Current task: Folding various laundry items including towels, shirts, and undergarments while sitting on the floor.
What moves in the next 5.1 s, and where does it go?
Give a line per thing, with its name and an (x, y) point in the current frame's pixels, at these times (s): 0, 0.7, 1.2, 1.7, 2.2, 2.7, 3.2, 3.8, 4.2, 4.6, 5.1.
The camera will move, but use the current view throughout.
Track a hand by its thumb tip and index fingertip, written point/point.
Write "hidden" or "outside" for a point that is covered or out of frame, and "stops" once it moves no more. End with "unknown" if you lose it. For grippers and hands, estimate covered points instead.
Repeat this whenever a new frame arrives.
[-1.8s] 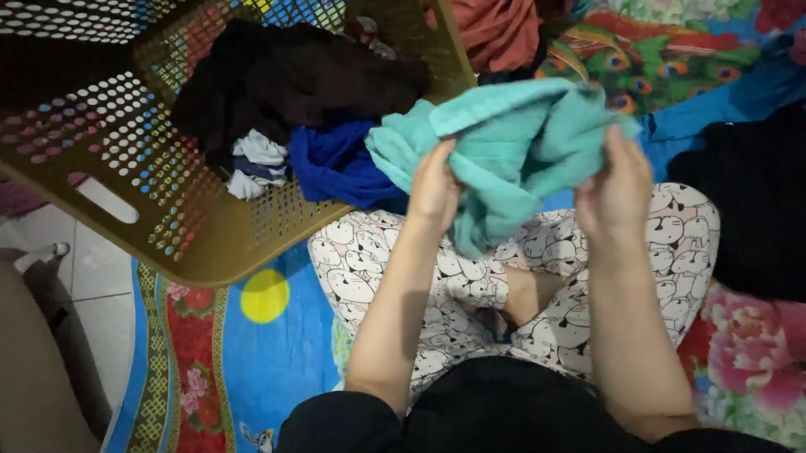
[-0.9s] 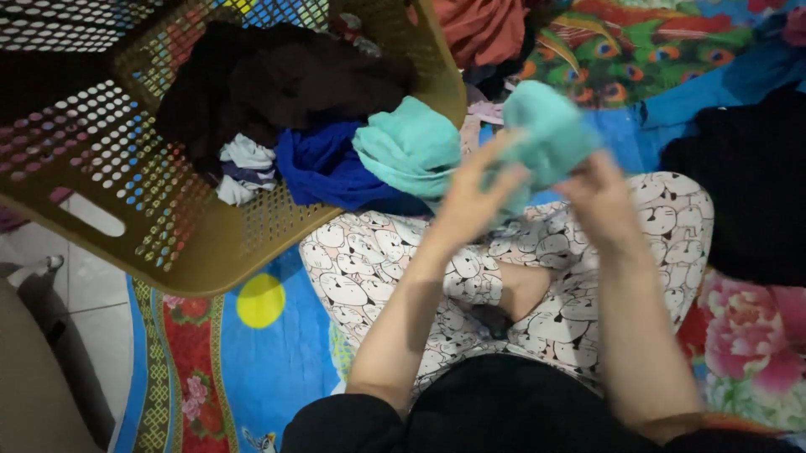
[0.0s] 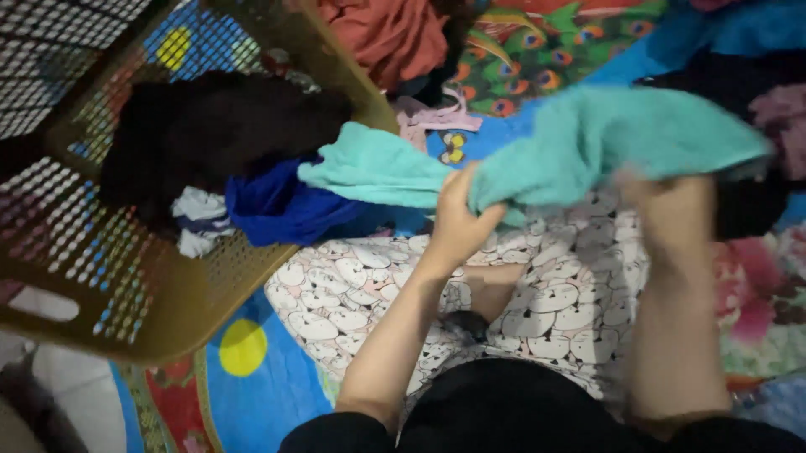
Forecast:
mint green towel: (542, 157) outside outside (483, 135) stops
royal blue shirt with white lettering: (287, 208) (287, 208) (287, 208) (287, 208) (303, 197) (330, 199) (397, 169) (373, 193) (338, 223) (339, 227) (394, 205)
left hand: (505, 206)/(502, 172) (665, 188)/(653, 127) (649, 197)/(646, 175) (532, 176)/(529, 154) (330, 221)/(319, 206) (316, 248)/(323, 249) (319, 236)/(333, 235) (256, 247)/(257, 228) (208, 283)/(203, 269) (180, 299)/(174, 287) (359, 218)/(338, 175)
right hand: (626, 163)/(650, 117) (788, 109)/(767, 117) (702, 109)/(727, 87) (523, 145)/(515, 131) (378, 208)/(365, 203) (341, 199)/(338, 199) (410, 184)/(410, 137) (426, 139)/(435, 93) (396, 199)/(401, 141) (424, 163)/(411, 152) (428, 157)/(425, 158)

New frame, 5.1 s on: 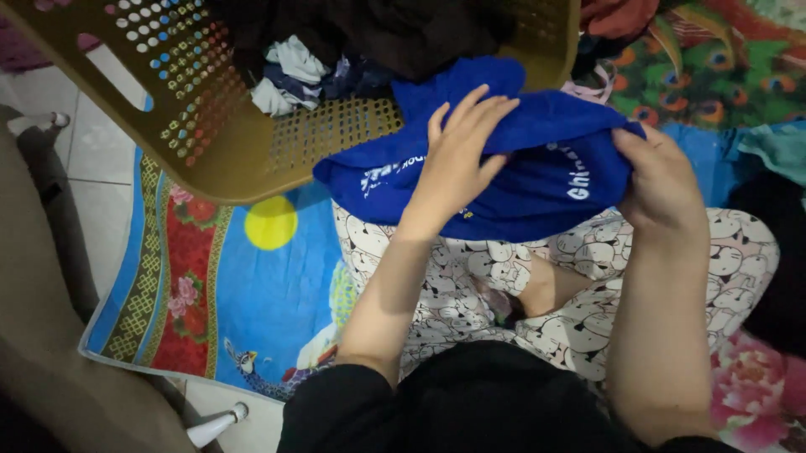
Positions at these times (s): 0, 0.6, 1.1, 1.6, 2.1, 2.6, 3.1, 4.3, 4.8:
royal blue shirt with white lettering: (504, 164) (508, 155) (566, 183) (573, 176) (578, 173) (590, 191) (619, 222) (667, 243) (638, 244)
left hand: (500, 160)/(516, 103) (536, 232)/(544, 183) (518, 192)/(502, 196) (488, 179)/(487, 180) (395, 88)/(394, 72) (471, 204)/(490, 200) (593, 221)/(601, 167) (779, 195)/(759, 211) (733, 182)/(727, 199)
right hand: (612, 132)/(603, 131) (607, 168)/(592, 137) (619, 174)/(623, 142) (761, 134)/(731, 134) (789, 160)/outside outside outside outside (702, 219)/(715, 212)

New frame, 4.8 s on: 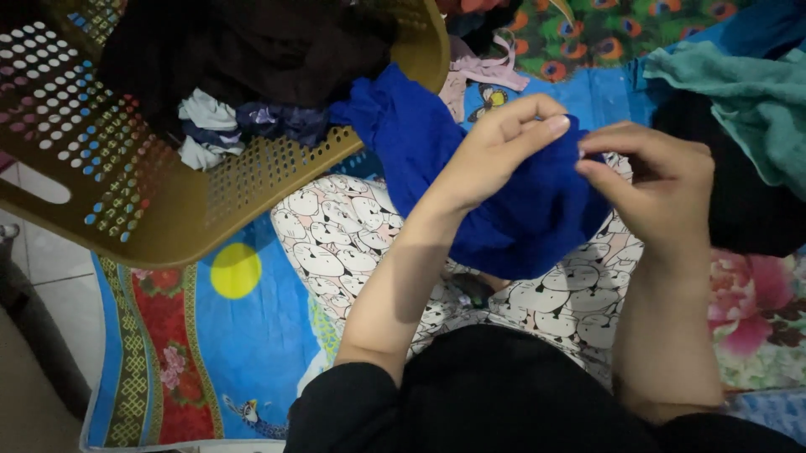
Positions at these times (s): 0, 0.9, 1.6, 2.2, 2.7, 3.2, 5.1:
royal blue shirt with white lettering: (510, 201) (385, 157) (344, 176) (373, 178) (457, 162) (478, 200) (633, 207)
left hand: (564, 123)/(571, 138) (215, 77)/(226, 61) (135, 148)/(147, 147) (263, 132)/(255, 124) (480, 210)/(455, 164) (389, 139)/(399, 142) (596, 137)/(587, 130)
right hand: (570, 160)/(578, 151) (491, 235)/(478, 223) (472, 222)/(459, 226) (445, 148)/(443, 160) (440, 139)/(449, 115) (493, 174)/(492, 172) unknown

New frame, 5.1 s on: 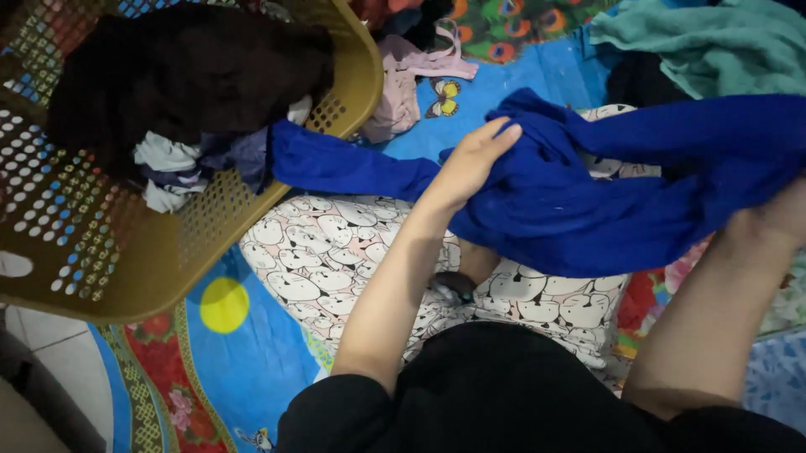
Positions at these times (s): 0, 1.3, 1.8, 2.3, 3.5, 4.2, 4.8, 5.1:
royal blue shirt with white lettering: (573, 189) outside outside (800, 55) (487, 91) stops
dark brown garment: (189, 76) (189, 76) (189, 76) (189, 76) (196, 78) (264, 92) (289, 95) (318, 101)
left hand: (519, 126)/(516, 118) (744, 100)/(777, 42) (735, 121)/(772, 68) (684, 116)/(699, 91) (263, 115)/(237, 100) (345, 181)/(346, 162) (301, 158)/(299, 138) (283, 167)/(285, 151)

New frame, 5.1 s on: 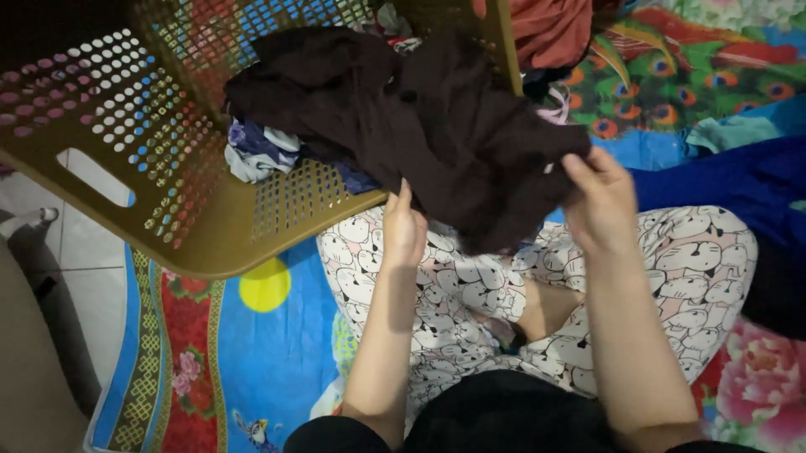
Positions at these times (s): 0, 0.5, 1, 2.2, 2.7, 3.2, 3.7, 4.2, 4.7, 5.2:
dark brown garment: (422, 126) (411, 124) (407, 130) (510, 165) (501, 160) (480, 141) (552, 162) (766, 176) outside outside
left hand: (405, 180)/(404, 165) (520, 208)/(504, 177) (503, 203)/(490, 176) (407, 146)/(400, 152) (407, 124)/(390, 126) (469, 120)/(481, 100) (561, 193)/(560, 165) (666, 278)/(652, 143) outside outside
right hand: (563, 158)/(565, 152) (560, 204)/(567, 143) (536, 212)/(542, 192) (787, 217)/(756, 185) (757, 196)/(754, 220) (552, 252)/(641, 152) (572, 221)/(646, 152) outside outside outside

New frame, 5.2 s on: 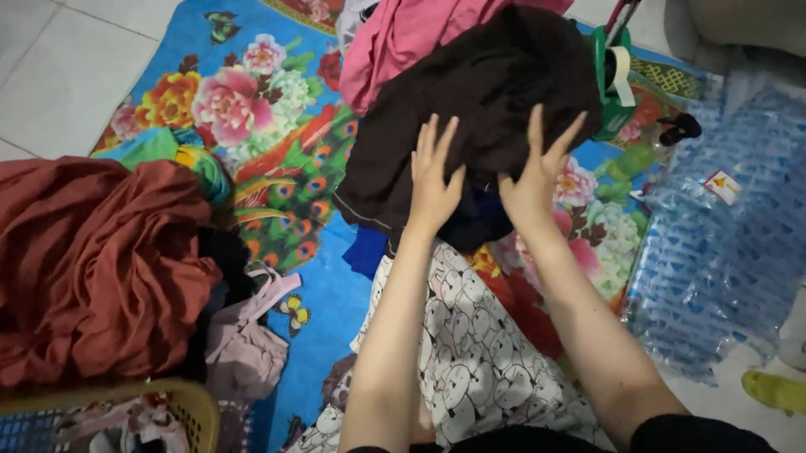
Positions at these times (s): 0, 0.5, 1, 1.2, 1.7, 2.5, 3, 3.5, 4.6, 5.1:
dark brown garment: (472, 120) (455, 131) (339, 259) stops
navy floral garment: outside outside outside outside outside outside outside outside (209, 430) (277, 385)
left hand: (459, 166)/(455, 119) (460, 169)/(462, 127) (425, 204)/(419, 172) (376, 236)/(374, 211) (224, 420)/(209, 399) outside outside outside outside outside
right hand: (508, 173)/(541, 102) (487, 174)/(498, 132) (436, 208)/(472, 160) (391, 237)/(394, 200) (244, 405)/(220, 384) outside outside outside (225, 389)/(221, 354) (267, 405)/(269, 409)

